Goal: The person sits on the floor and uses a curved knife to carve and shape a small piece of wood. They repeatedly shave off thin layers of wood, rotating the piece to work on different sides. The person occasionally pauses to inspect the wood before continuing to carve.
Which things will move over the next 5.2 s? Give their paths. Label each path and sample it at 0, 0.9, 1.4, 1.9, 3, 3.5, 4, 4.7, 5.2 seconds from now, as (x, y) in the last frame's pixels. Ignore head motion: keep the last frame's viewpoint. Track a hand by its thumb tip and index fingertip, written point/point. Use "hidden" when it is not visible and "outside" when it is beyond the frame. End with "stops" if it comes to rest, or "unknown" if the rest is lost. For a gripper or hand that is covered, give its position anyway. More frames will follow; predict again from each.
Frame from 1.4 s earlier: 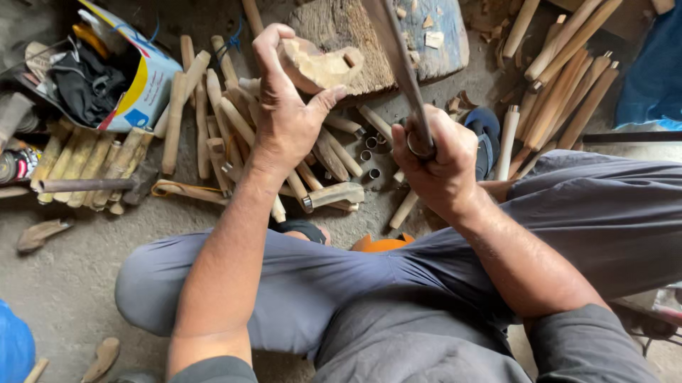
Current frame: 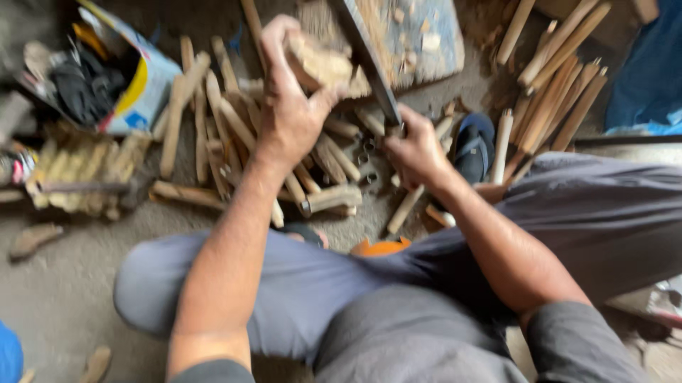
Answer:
long curved knife: (370, 66) (368, 79) (369, 83) (376, 75) (433, 34) (434, 42) (437, 44) (405, 48) (367, 57)
curved wooden handle with metal ferrule: (323, 66) (312, 55) (315, 61) (315, 60) (325, 91) (339, 98) (340, 102) (314, 77) (306, 65)
left hand: (354, 85)/(298, 25) (338, 79)/(285, 28) (338, 81)/(283, 26) (345, 86)/(283, 26) (280, 96)/(277, 52) (290, 94)/(302, 51) (298, 84)/(317, 62) (274, 70)/(261, 45) (322, 68)/(262, 49)
right hand: (388, 143)/(381, 125) (383, 122)/(391, 116) (385, 127)/(396, 121) (390, 121)/(398, 115) (402, 120)/(407, 91) (397, 131)/(402, 97) (396, 133)/(404, 103) (390, 125)/(402, 110) (396, 125)/(406, 118)

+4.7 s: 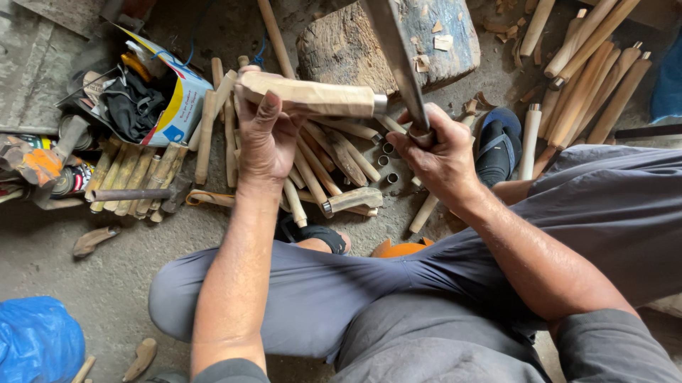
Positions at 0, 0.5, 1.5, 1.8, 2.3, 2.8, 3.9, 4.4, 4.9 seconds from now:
long curved knife: (402, 62) (365, 74) (359, 81) (372, 91) (358, 97) (390, 61) (374, 56) (334, 74) (338, 79)
curved wooden handle with metal ferrule: (312, 98) (303, 88) (301, 93) (301, 101) (301, 107) (306, 94) (303, 86) (318, 98) (319, 102)
left hand: (270, 98)/(262, 70) (317, 91)/(261, 76) (327, 91)/(262, 82) (327, 100)/(264, 96) (330, 102)/(271, 97) (278, 107)/(252, 78) (307, 97)/(266, 59) (338, 117)/(289, 78) (340, 116)/(290, 78)
right hand: (391, 139)/(403, 123) (398, 138)/(407, 131) (395, 138)/(404, 132) (400, 146)/(408, 143) (401, 143)/(407, 140) (406, 135)/(405, 125) (398, 137)/(401, 132) (375, 141)/(383, 138) (381, 148)/(387, 139)

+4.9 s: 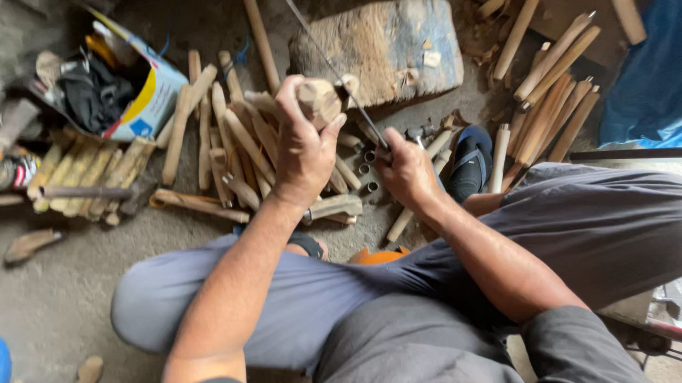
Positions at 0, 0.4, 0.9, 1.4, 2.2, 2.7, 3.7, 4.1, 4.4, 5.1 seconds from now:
long curved knife: (339, 78) (352, 86) (345, 74) (352, 80) (362, 67) (352, 76) (407, 53) (448, 48) (450, 58) (413, 57)
curved wooden handle with metal ferrule: (324, 98) (330, 92) (324, 93) (329, 86) (328, 83) (327, 93) (318, 90) (331, 105) (331, 111) (330, 94)
left hand: (342, 114)/(299, 70) (342, 112)/(300, 70) (347, 110)/(304, 69) (346, 106)/(306, 67) (343, 106)/(302, 62) (346, 102)/(310, 63) (310, 89)/(269, 45) (295, 100)/(295, 69) (297, 108)/(291, 61) (323, 114)/(288, 64)
right hand: (376, 150)/(384, 141) (379, 155)/(388, 150) (379, 147)/(387, 139) (384, 145)/(391, 133) (376, 152)/(370, 139) (381, 142)/(385, 130) (402, 130)/(411, 129) (412, 129)/(420, 123) (407, 139)/(415, 128) (398, 136)/(411, 134)

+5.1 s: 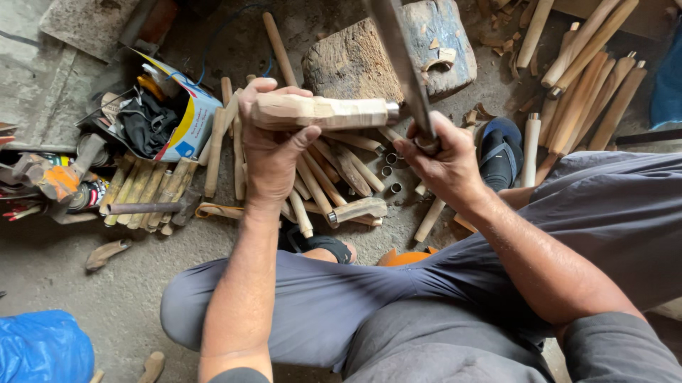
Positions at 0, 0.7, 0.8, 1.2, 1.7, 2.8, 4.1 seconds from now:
long curved knife: (405, 66) (343, 82) (346, 80) (336, 85) (352, 74) (375, 77) (362, 91)
left hand: (319, 131)/(282, 90) (341, 123)/(307, 102) (338, 122)/(306, 101) (341, 116)/(312, 95) (340, 115)/(313, 91) (346, 113)/(317, 98) (347, 115)/(318, 94)
right hand: (398, 144)/(411, 140) (382, 159)/(390, 153) (385, 157)/(391, 156) (383, 156)/(391, 150) (395, 155)/(398, 154) (403, 144)/(407, 147) (398, 154)/(401, 142)

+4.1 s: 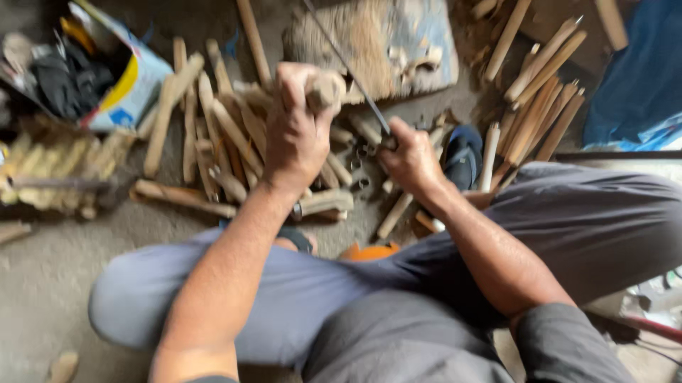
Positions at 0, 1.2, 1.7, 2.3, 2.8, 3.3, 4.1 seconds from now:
long curved knife: (351, 72) (346, 37) stops
curved wooden handle with metal ferrule: (325, 91) (284, 101) (298, 103) (310, 100) (396, 110) (400, 128) (391, 129)
left hand: (340, 95)/(313, 68) (250, 109)/(244, 72) (271, 110)/(258, 61) (269, 118)/(256, 50) (355, 147)/(369, 109) (388, 139)/(402, 126) (397, 133)/(401, 113)
right hand: (382, 143)/(386, 131) (376, 126)/(382, 93) (341, 167)/(349, 115) (363, 156)/(370, 114) (435, 115)/(460, 62) (424, 120)/(434, 74) (403, 127)/(414, 83)

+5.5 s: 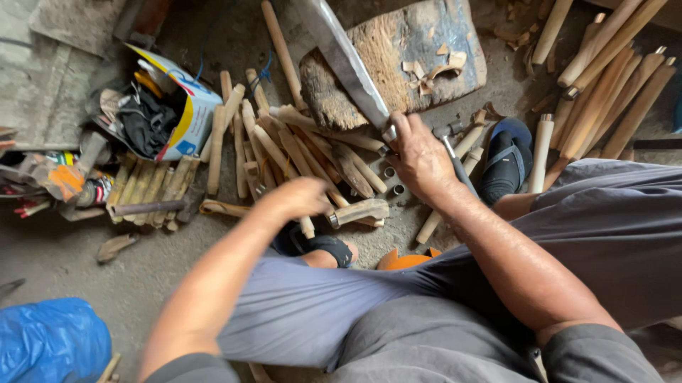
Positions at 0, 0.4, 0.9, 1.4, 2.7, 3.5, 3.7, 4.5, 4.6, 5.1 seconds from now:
long curved knife: (347, 66) (344, 61) (343, 51) (350, 42) (359, 54) (328, 66) (374, 54) (334, 68) (349, 64) (345, 58)
rough curved wooden handle with metal ferrule: (361, 211) (363, 210) (282, 158) (250, 105) (268, 87) (289, 101) (296, 96) (284, 105) (291, 103) (285, 94)
left hand: (325, 210)/(321, 196) (355, 207)/(364, 187) (299, 163)/(298, 118) (235, 77)/(231, 28) (287, 96)/(244, 40) (321, 113)/(287, 75) (326, 113)/(292, 78) (323, 107)/(281, 75) (323, 105)/(283, 72) (318, 104)/(285, 68)
right hand: (388, 155)/(395, 117) (384, 144)/(395, 127) (389, 132)/(394, 123) (397, 127)/(404, 118) (391, 144)/(393, 131) (374, 149)/(377, 138) (378, 136)/(392, 131) (370, 146)/(376, 127) (379, 136)/(386, 121) (380, 147)/(385, 131)

